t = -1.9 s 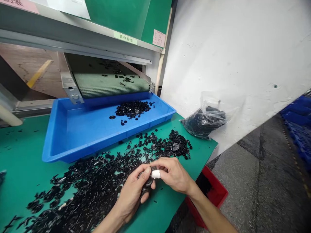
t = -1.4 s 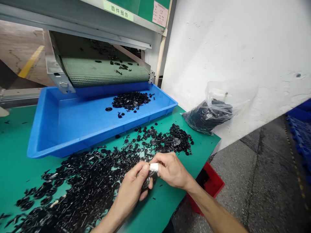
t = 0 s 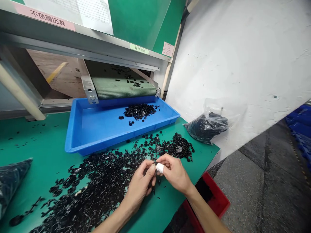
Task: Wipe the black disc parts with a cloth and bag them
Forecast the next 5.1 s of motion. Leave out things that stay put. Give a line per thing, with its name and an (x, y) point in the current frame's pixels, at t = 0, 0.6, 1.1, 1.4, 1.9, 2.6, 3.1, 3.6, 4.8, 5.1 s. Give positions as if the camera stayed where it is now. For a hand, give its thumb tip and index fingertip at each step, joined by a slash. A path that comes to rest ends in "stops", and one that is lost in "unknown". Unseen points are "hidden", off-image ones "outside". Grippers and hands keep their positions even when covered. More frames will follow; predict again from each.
handful of black discs: (151, 181) (152, 181) (147, 176) (146, 176) (149, 179) (152, 183) (153, 185) (145, 178) (154, 185) (158, 181)
left hand: (157, 164)/(157, 170) (158, 165)/(156, 178) (154, 162)/(154, 166) (148, 159)/(151, 164) (153, 161)/(155, 163) (157, 165)/(158, 171) (157, 166)/(158, 177) (150, 163)/(153, 161) (162, 169)/(159, 180) (165, 170)/(157, 184)
right hand: (160, 167)/(157, 164) (161, 169)/(153, 169) (163, 139)/(156, 138) (161, 142)/(156, 139) (160, 152)/(156, 150) (163, 171)/(155, 164) (162, 169)/(154, 171) (163, 148)/(156, 147) (167, 175)/(157, 172) (168, 181)/(159, 177)

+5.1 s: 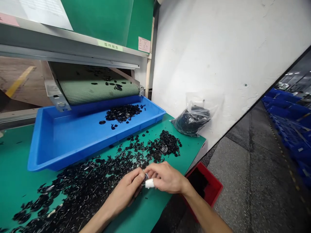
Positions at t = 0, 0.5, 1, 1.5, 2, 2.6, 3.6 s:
handful of black discs: (141, 184) (136, 185) (128, 180) (138, 185) (140, 186) (132, 178) (100, 167)
left hand: (148, 171)/(141, 187) (141, 168)/(140, 181) (131, 164)/(136, 160) (142, 168)/(146, 177) (144, 169)/(141, 186) (136, 162)/(135, 174) (103, 151)/(103, 155)
right hand: (153, 182)/(144, 179) (150, 168)/(140, 168) (162, 153)/(155, 153) (150, 172)/(143, 166) (148, 172)/(138, 172) (157, 162)/(145, 158) (110, 180)/(104, 175)

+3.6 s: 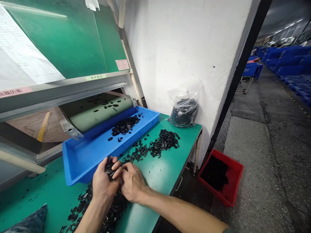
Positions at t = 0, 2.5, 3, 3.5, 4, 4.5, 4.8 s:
left hand: (111, 158)/(110, 161) (175, 89)/(174, 86) (164, 158)/(168, 156) (148, 169)/(154, 164) (143, 170)/(149, 166) (169, 175)/(177, 174) (160, 176)/(168, 175)
right hand: (124, 179)/(119, 177) (151, 172)/(141, 168) (180, 136)/(175, 132) (158, 147)/(154, 143) (171, 134)/(164, 133) (166, 137)/(162, 138) (166, 138)/(161, 140)

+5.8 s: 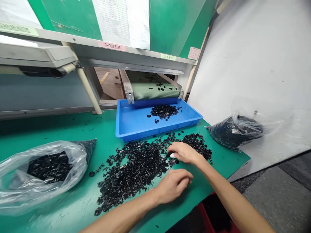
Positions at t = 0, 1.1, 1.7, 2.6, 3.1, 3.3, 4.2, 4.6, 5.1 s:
handful of black discs: hidden (178, 179) (179, 179) (179, 176) (178, 170) (177, 171) (173, 174) (173, 164) (181, 164)
left hand: (187, 178)/(193, 182) (179, 170)/(178, 184) (179, 171)/(182, 178) (181, 169)/(179, 179) (179, 166)/(180, 178) (178, 165)/(179, 168) (179, 162)/(176, 173) (177, 158)/(175, 162) (188, 156)/(184, 156)
right hand: (174, 153)/(169, 153) (184, 183)/(176, 179) (178, 161)/(170, 160) (186, 177)/(178, 172) (185, 158)/(179, 157) (185, 147)/(181, 147) (181, 170)/(173, 164) (186, 157)/(178, 154) (206, 149)/(200, 146)

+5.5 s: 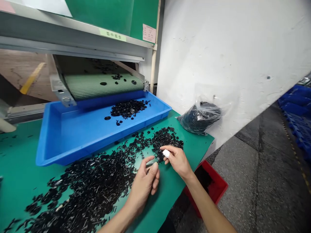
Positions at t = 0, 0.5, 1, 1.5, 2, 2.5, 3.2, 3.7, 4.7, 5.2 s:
handful of black discs: (152, 174) (156, 176) (160, 178) (159, 178) (151, 174) (152, 179) (148, 173) (145, 174) (151, 177) (155, 180)
black plastic disc: (161, 156) (157, 163) (162, 175) (161, 175) hidden hidden hidden hidden hidden hidden
left hand: (156, 161)/(155, 159) (156, 162)/(158, 171) (162, 167)/(161, 174) (161, 165)/(159, 167) (153, 160)/(156, 164) (157, 162)/(158, 170) (150, 158)/(153, 158) (148, 155)/(149, 164) (157, 162)/(158, 168) (160, 166)/(159, 176)
right hand: (167, 153)/(160, 148) (164, 165)/(158, 160) (166, 177)/(160, 173) (166, 169)/(159, 172) (176, 152)/(168, 150) (162, 167)/(156, 163) (173, 142)/(163, 139) (170, 150)/(164, 151) (164, 165)/(160, 164) (164, 168)/(156, 164)

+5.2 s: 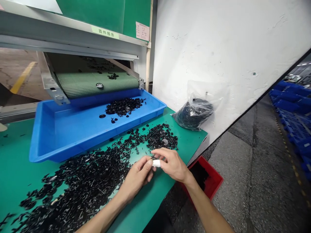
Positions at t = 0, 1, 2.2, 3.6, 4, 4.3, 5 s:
handful of black discs: (148, 173) (139, 163) (146, 169) (149, 171) (141, 166) (139, 164) (148, 169)
left hand: (153, 159)/(153, 169) (143, 152)/(146, 153) (148, 155)/(148, 165) (152, 156)/(153, 169) (146, 153)/(148, 150) (140, 149)/(146, 153) (153, 154)/(153, 163)
right hand: (157, 161)/(149, 158) (161, 149)/(155, 149) (155, 159)/(147, 158) (156, 160)/(150, 163) (171, 141)/(163, 140) (168, 140)/(163, 141) (157, 157)/(150, 157)

